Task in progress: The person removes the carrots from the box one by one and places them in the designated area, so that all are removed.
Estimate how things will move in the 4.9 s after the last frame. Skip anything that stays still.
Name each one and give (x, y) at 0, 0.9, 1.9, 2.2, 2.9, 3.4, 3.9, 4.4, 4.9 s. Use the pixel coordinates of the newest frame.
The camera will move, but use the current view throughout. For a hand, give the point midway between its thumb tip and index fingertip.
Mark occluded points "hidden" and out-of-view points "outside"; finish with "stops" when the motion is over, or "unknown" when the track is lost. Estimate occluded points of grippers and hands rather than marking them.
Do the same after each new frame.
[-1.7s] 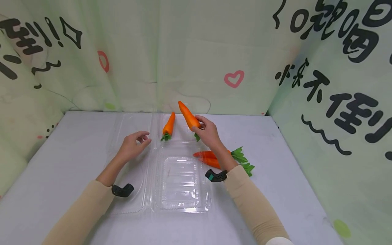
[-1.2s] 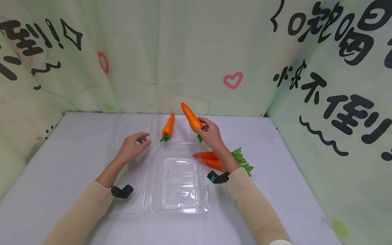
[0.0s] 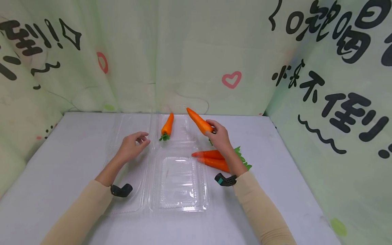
orange toy carrot with green leaves: (200, 122) (207, 128) (209, 131) (209, 132) (207, 133) (203, 136) (196, 133) stops
right hand: (210, 126) (217, 129) (219, 132) (220, 132) (219, 134) (215, 136) (213, 136) (211, 131) (204, 127)

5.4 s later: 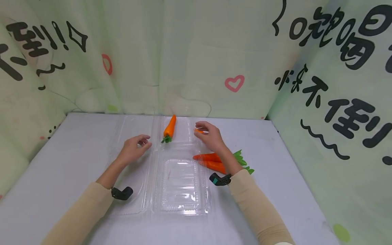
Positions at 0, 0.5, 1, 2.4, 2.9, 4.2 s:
right hand: (200, 128) (195, 127) (192, 127) (184, 129) (181, 130) (174, 129)

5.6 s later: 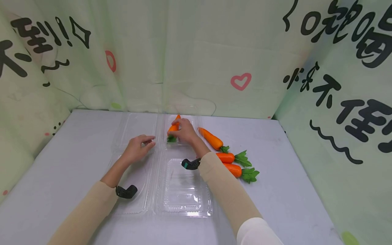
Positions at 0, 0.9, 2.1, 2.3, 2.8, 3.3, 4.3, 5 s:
orange toy carrot with green leaves: (175, 127) (176, 122) (178, 116) (179, 116) (181, 115) (182, 115) (189, 114) (198, 116)
right hand: (176, 129) (182, 122) (184, 117) (185, 117) (187, 118) (188, 118) (195, 118) (203, 120)

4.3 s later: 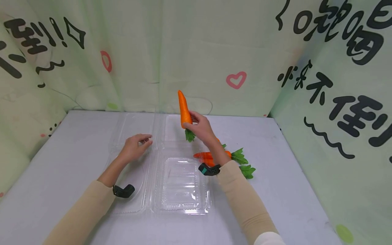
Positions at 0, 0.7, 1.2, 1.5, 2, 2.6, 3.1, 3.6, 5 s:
orange toy carrot with green leaves: (185, 113) (194, 115) (198, 116) (202, 118) (206, 118) (213, 121) (215, 122) (218, 123) (216, 130)
right hand: (191, 117) (199, 119) (204, 120) (207, 120) (212, 122) (219, 124) (221, 125) (224, 127) (226, 132)

